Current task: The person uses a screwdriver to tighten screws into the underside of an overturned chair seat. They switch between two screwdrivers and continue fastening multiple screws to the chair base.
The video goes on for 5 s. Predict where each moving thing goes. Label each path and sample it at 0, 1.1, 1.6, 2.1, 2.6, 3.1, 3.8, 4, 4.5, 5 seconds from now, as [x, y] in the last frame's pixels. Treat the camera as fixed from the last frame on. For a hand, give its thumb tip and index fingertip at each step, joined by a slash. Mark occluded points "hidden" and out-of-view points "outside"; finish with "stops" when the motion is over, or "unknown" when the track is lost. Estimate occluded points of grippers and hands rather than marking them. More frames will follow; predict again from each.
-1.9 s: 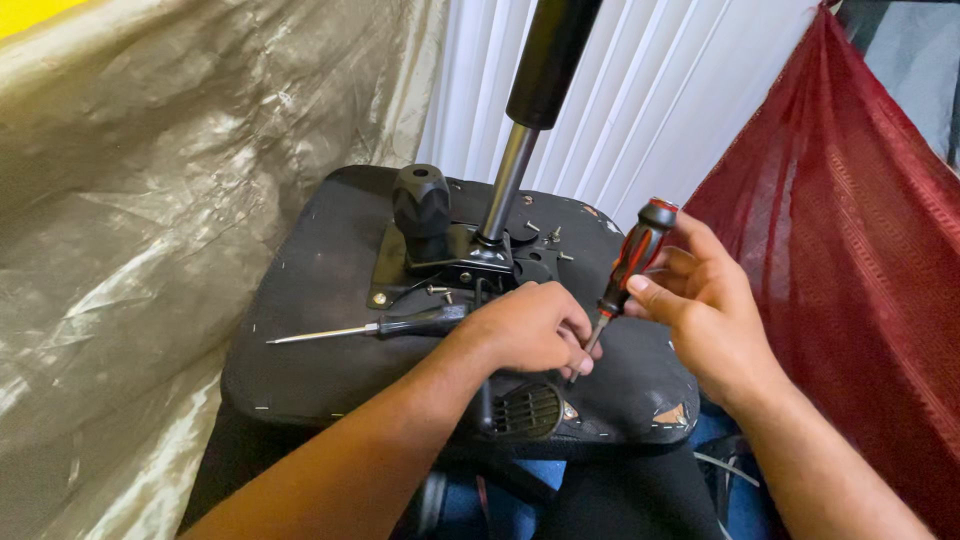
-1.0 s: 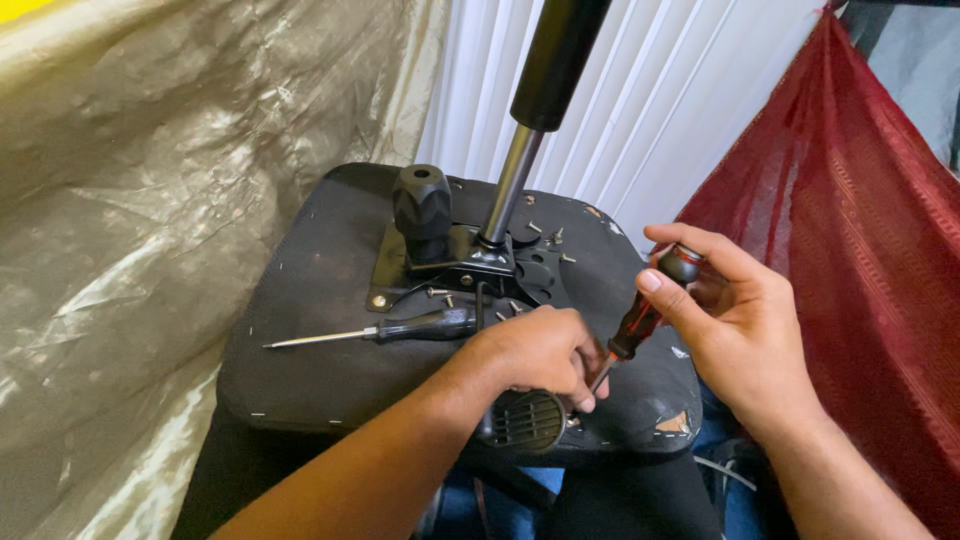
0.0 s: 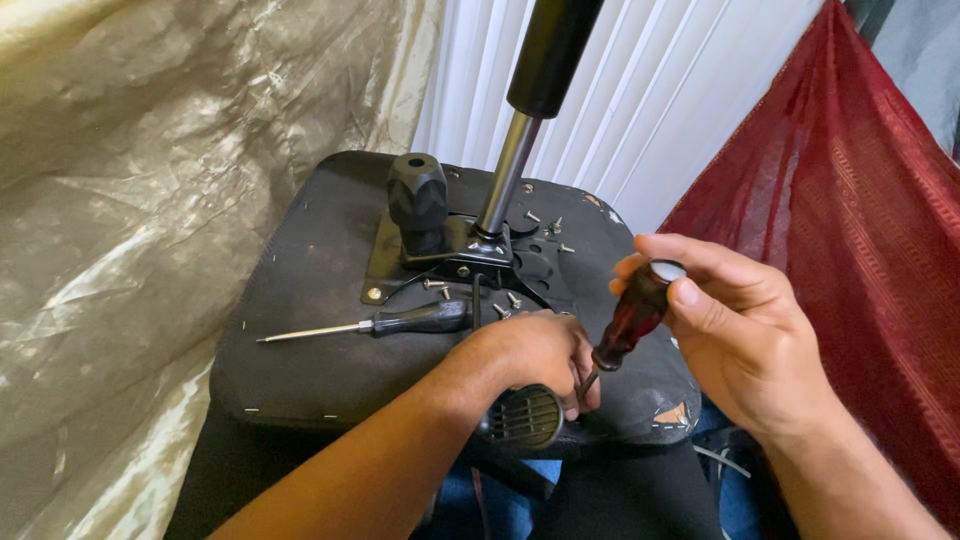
left hand: [565, 416]/[587, 403] [570, 422]/[578, 401] [567, 418]/[588, 404] [569, 417]/[578, 400] [571, 419]/[578, 402] [571, 424]/[577, 403] [562, 416]/[587, 405] [573, 412]/[600, 402] [574, 410]/[589, 388] [586, 408]/[597, 383]
right hand: [680, 287]/[648, 246] [669, 284]/[642, 248] [664, 289]/[642, 240] [650, 290]/[643, 251] [647, 291]/[652, 254] [646, 293]/[653, 253] [677, 274]/[661, 239] [699, 265]/[669, 234] [679, 271]/[669, 226] [674, 269]/[656, 227]

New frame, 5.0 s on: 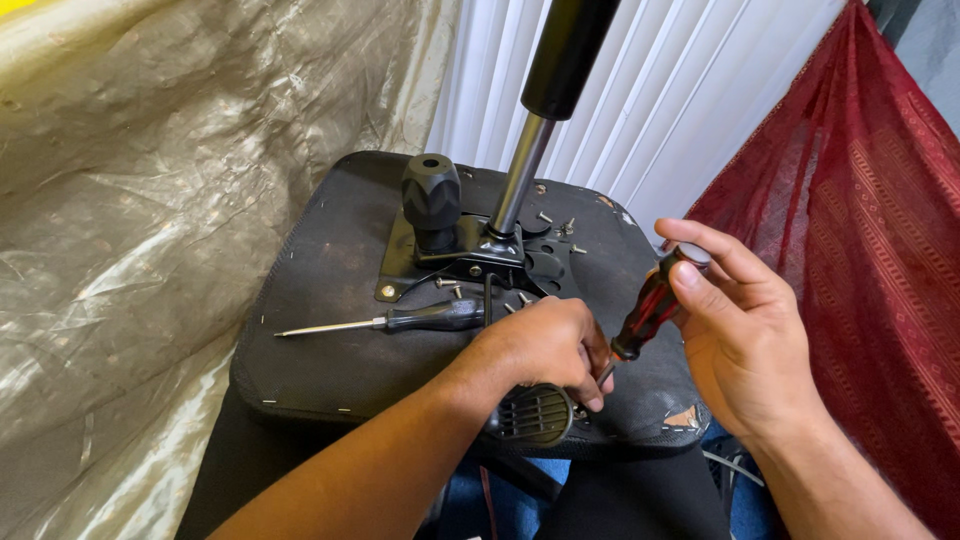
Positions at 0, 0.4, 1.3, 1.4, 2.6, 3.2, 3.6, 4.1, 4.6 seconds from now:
red and black screwdriver: [645, 315] [622, 307] [496, 324] [506, 330] [557, 332] [618, 329] [636, 320] [646, 318] [652, 319]
left hand: [592, 406]/[603, 382] [560, 405]/[577, 394] [462, 426]/[466, 410] [463, 433]/[464, 415] [520, 433]/[526, 411] [565, 429]/[573, 411] [589, 411]/[607, 400] [613, 406]/[626, 381] [617, 403]/[615, 379]
right hand: [682, 269]/[665, 228] [684, 267]/[643, 228] [532, 277]/[500, 249] [520, 274]/[502, 252] [572, 284]/[551, 259] [648, 280]/[629, 255] [696, 262]/[653, 239] [707, 262]/[667, 231] [705, 265]/[673, 234]

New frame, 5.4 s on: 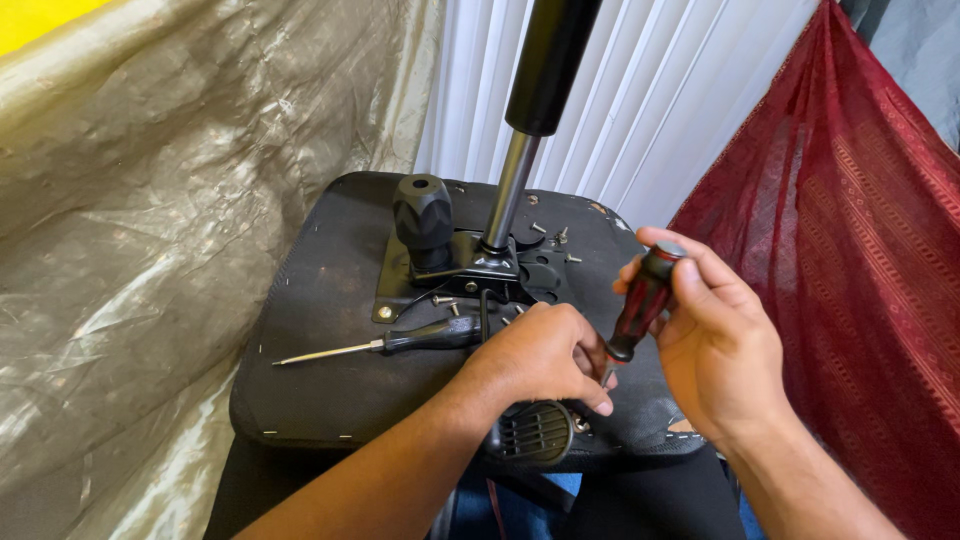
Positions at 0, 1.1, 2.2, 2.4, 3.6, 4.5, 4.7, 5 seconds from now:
red and black screwdriver: [638, 314] [635, 316] [748, 314] [745, 318] [762, 327] [771, 333] [770, 334] [763, 335]
left hand: [603, 411]/[606, 379] [602, 412]/[597, 384] [694, 395]/[703, 395] [694, 399]/[704, 400] [704, 406]/[711, 410] [710, 407]/[708, 406] [708, 411]/[698, 406] [709, 415]/[721, 411]
right hand: [688, 263]/[649, 238] [651, 275]/[641, 240] [771, 277]/[788, 239] [765, 281]/[782, 243] [838, 286]/[808, 254] [808, 286]/[807, 254] [822, 289]/[812, 254] [849, 293]/[812, 265]

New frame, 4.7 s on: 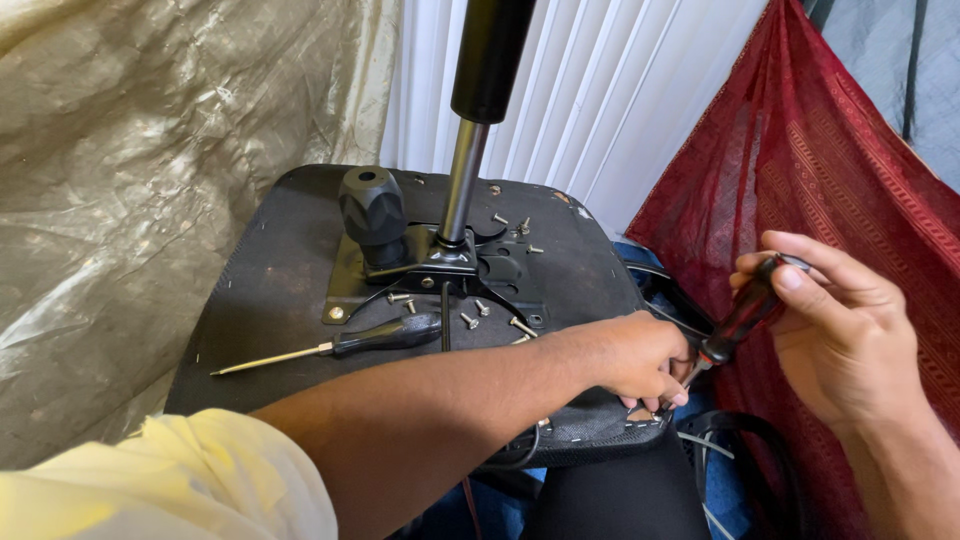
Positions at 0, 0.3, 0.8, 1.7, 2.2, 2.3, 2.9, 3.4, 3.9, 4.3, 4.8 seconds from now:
left hand: [681, 400]/[672, 395] [681, 404]/[694, 400] [682, 408]/[670, 398] [678, 410]/[663, 395] [681, 401]/[694, 392] [684, 402]/[691, 391] [709, 388]/[739, 362] [727, 393]/[704, 347] [723, 375]/[732, 359] [742, 392]/[692, 347] [728, 380]/[738, 366]
right hand: [786, 276]/[776, 241] [810, 279]/[775, 252] [739, 286]/[744, 247] [749, 282]/[751, 242] [809, 281]/[763, 247] [771, 272]/[746, 243] [800, 285]/[768, 256] [749, 290]/[745, 254] [786, 292]/[750, 252] [738, 293]/[738, 253] [785, 290]/[745, 251]

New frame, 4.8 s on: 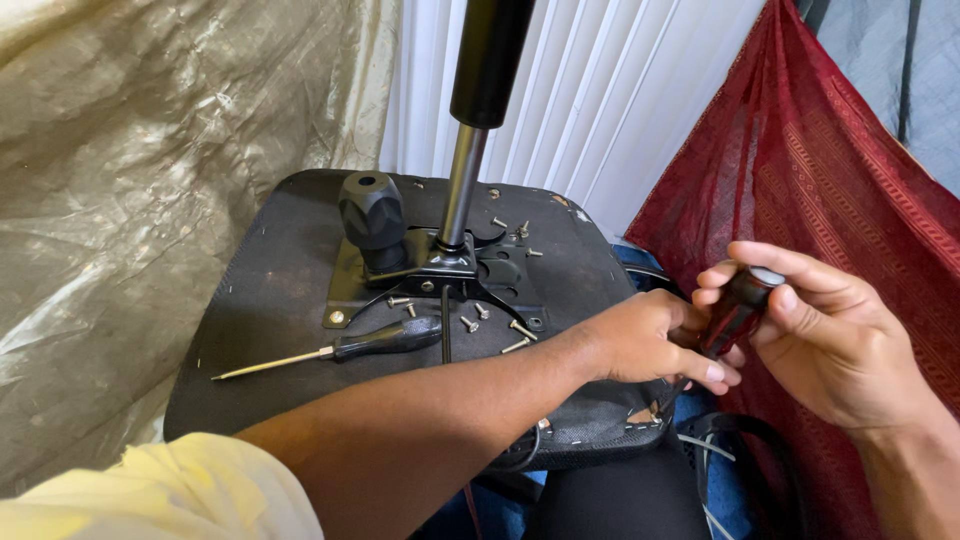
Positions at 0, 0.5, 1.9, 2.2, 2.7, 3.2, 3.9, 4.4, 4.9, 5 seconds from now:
left hand: [725, 382]/[735, 367] [732, 400]/[682, 349] [675, 393]/[693, 386] [680, 396]/[683, 380] [681, 404]/[660, 374] [677, 402]/[684, 391] [678, 405]/[662, 377] [667, 395]/[687, 393] [667, 403]/[674, 393] [669, 402]/[674, 389]
right hand: [781, 292]/[741, 253] [717, 296]/[719, 257] [771, 284]/[736, 258] [742, 285]/[746, 256] [732, 285]/[733, 253] [775, 272]/[755, 248] [721, 279]/[741, 248] [778, 282]/[754, 248] [754, 276]/[767, 237] [737, 269]/[752, 240]

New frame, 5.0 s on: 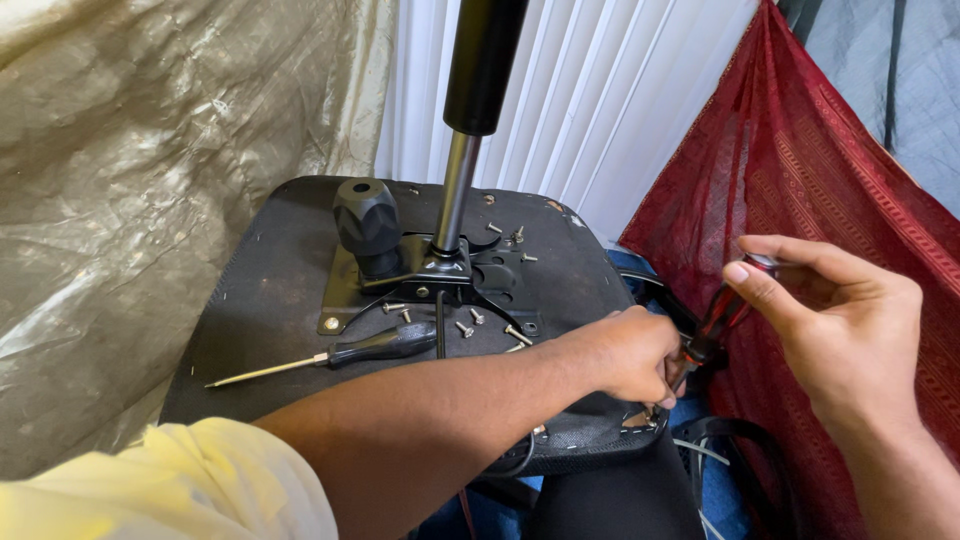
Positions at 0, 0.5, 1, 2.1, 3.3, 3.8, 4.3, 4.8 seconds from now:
left hand: [668, 405]/[672, 391] [669, 411]/[662, 390] [666, 407]/[672, 401] [666, 393]/[689, 394] [676, 406]/[656, 384] [666, 416]/[678, 406] [645, 421]/[666, 410] [650, 422]/[665, 417]
right hand: [733, 271]/[748, 243] [745, 279]/[748, 252] [779, 262]/[771, 254] [778, 283]/[757, 259] [727, 273]/[745, 249] [768, 275]/[745, 247] [783, 279]/[771, 253] [775, 290]/[766, 270]

